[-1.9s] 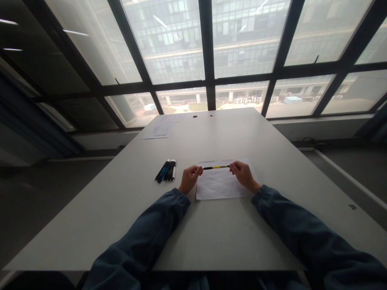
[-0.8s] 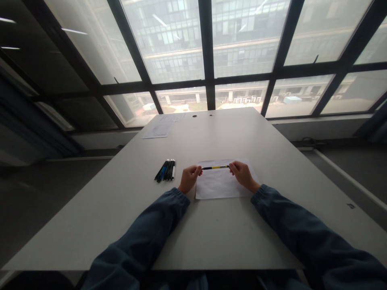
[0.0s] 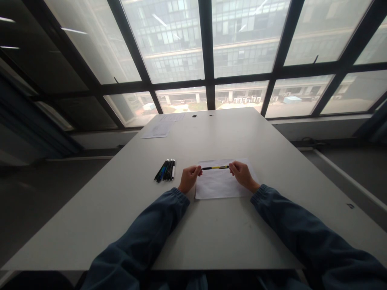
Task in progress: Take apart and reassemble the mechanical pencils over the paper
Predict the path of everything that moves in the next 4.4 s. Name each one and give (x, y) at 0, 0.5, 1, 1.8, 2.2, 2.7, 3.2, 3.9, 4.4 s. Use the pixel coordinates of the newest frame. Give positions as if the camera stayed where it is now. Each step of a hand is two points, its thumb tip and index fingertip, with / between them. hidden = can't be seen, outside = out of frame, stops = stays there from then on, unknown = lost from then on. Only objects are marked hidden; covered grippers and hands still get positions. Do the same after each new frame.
right hand: (230, 164)/(231, 171) (230, 164)/(232, 173) (230, 163)/(232, 173) (230, 163)/(232, 173) (230, 163)/(232, 174) (230, 163)/(232, 174) (231, 163)/(232, 174) (229, 164)/(230, 171) (227, 167)/(227, 165)

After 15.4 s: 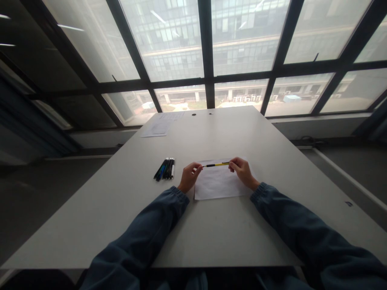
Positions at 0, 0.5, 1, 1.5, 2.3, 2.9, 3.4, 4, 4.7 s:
yellow and black mechanical pencil barrel: (218, 164) (221, 163) (224, 161) (228, 159) (224, 164) stops
thin inner refill tube: (204, 166) (205, 165) (206, 162) (206, 160) (208, 164) (210, 166) (213, 169) (215, 172) (217, 171)
left hand: (202, 167)/(202, 169) (202, 166)/(202, 168) (199, 164)/(199, 163) (197, 164)/(195, 162) (199, 164)/(197, 163) (202, 166)/(201, 164) (206, 168)/(205, 167) (211, 174)/(211, 172) (204, 175)/(206, 174)
right hand: (230, 163)/(230, 165) (233, 160)/(233, 162) (236, 159)/(235, 160) (239, 157)/(239, 159) (233, 161)/(232, 162) (235, 162)/(232, 161) (218, 171)/(217, 170) (217, 173)/(215, 174) (222, 171)/(220, 173)

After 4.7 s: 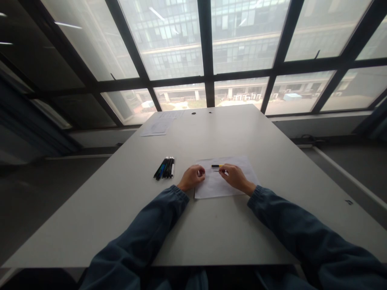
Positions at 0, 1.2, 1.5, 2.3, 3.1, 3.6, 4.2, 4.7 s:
left hand: (203, 175)/(205, 174) (209, 174)/(210, 174) (206, 171)/(207, 170) (204, 171)/(205, 170) (196, 166)/(198, 168) (197, 167)/(198, 168) (202, 172)/(203, 170) (203, 171)/(204, 172)
right hand: (221, 172)/(219, 173) (218, 173)/(217, 175) (221, 169)/(219, 171) (222, 172)/(221, 174) (243, 158)/(239, 156) (241, 161)/(237, 159) (227, 168)/(224, 170) (226, 174)/(225, 176)

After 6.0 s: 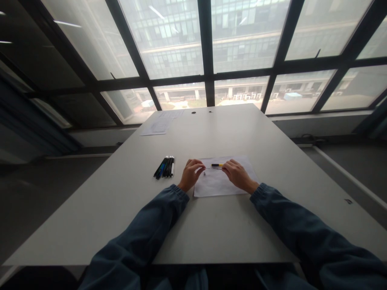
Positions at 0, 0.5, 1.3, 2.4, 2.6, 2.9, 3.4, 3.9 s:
left hand: (205, 168)/(205, 168) (206, 169)/(206, 169) (209, 172)/(211, 170) (208, 173)/(206, 173) (207, 169)/(204, 168) (209, 171)/(207, 170) (210, 173)/(208, 171) (212, 174)/(213, 172)

